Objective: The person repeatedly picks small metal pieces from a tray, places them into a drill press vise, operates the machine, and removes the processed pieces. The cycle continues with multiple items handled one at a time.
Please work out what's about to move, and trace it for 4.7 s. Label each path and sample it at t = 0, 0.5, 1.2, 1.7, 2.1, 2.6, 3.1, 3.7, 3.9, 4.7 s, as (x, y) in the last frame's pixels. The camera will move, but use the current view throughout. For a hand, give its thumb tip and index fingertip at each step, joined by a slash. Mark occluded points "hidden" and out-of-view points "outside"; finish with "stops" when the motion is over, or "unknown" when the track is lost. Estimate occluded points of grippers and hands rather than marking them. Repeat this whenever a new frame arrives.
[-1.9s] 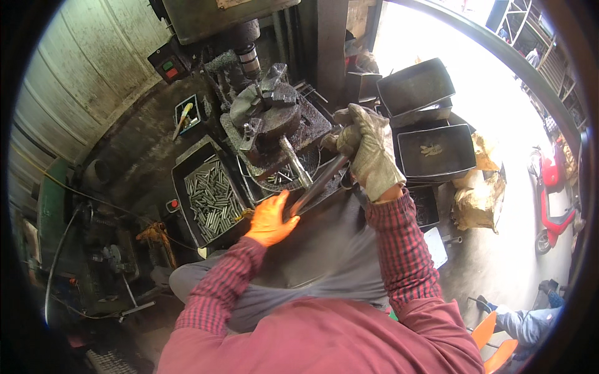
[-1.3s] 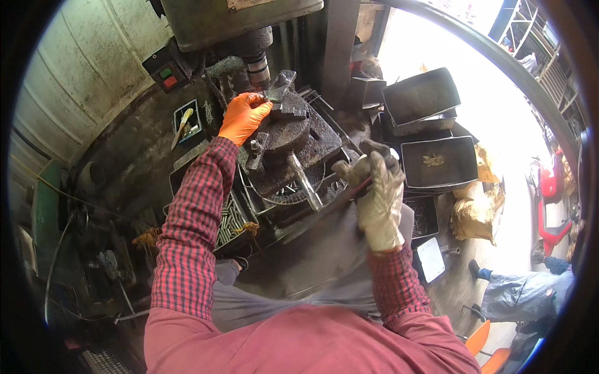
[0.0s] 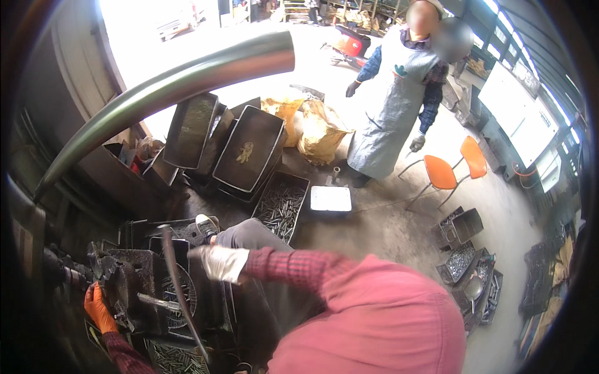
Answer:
steel T-handle chuck wrench: (183, 301) (183, 298) (183, 298) (183, 298) (194, 301) (200, 306) (135, 320) (201, 296) (189, 305) (193, 307)
left hand: (94, 286)/(96, 284) (104, 329)/(102, 326) (95, 286)/(93, 282) (106, 282)/(107, 281) (107, 281)/(107, 280) (108, 280)/(107, 279) (105, 281)/(102, 277) (207, 340)/(214, 335) (201, 339)/(222, 339) (113, 352)/(105, 358)
right hand: (208, 271)/(196, 264) (232, 260)/(211, 242) (248, 278)/(231, 256) (208, 330)/(177, 328) (184, 317)/(181, 310) (198, 280)/(182, 270) (180, 340)/(144, 329) (161, 267)/(175, 250) (159, 260)/(172, 242) (168, 255)/(184, 240)

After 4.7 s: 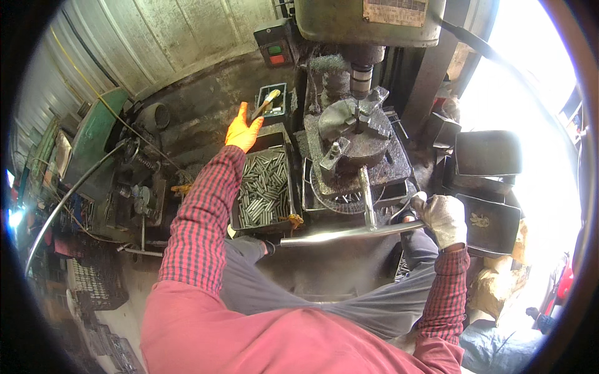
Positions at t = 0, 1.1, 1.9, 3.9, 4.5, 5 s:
small wooden-handled brush: (263, 106) (273, 121) (257, 96) (267, 101) stops
long steel drill press feed lever: (529, 89) (529, 89) (529, 89) (530, 171) (519, 186) (514, 168)
left hand: (258, 118)/(244, 106) (249, 126)/(255, 123) (245, 102)/(244, 100) (262, 184)/(254, 171) stops

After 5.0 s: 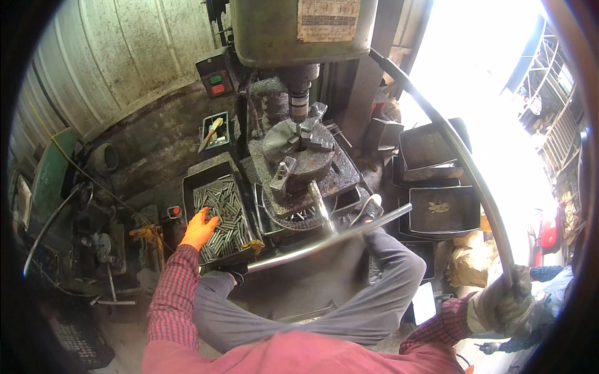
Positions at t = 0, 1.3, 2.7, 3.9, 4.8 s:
long steel drill press feed lever: (461, 150) (474, 176) (553, 267) hidden (526, 178)
small metal pin: hidden (204, 215) (310, 265) (346, 263) hidden
left hand: (216, 219)/(206, 208) (206, 219)/(198, 210) (306, 276)/(310, 262) (339, 274)/(345, 258) (330, 283)/(332, 271)
right hand: (527, 278)/(518, 290) (518, 263)/(515, 276) unknown

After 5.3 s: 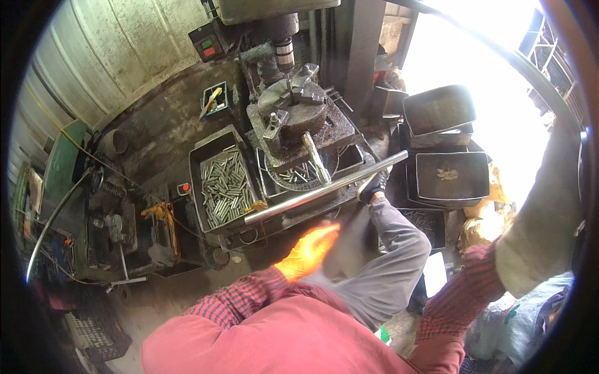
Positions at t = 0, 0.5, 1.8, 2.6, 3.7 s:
long steel drill press feed lever: (510, 58) (539, 82) (539, 82) (539, 82) hidden
dirty white work glove: hidden (354, 276) (343, 251) (335, 247) (381, 259)
left hand: (332, 240)/(336, 229) (335, 237)/(342, 221) (310, 206)/(314, 216) (298, 203)/(302, 215) (403, 243)/(387, 235)
right hand: (565, 210)/(550, 153) (382, 263)/(330, 240) (360, 337)/(356, 336) (355, 325)/(357, 324) (355, 290)/(356, 280)

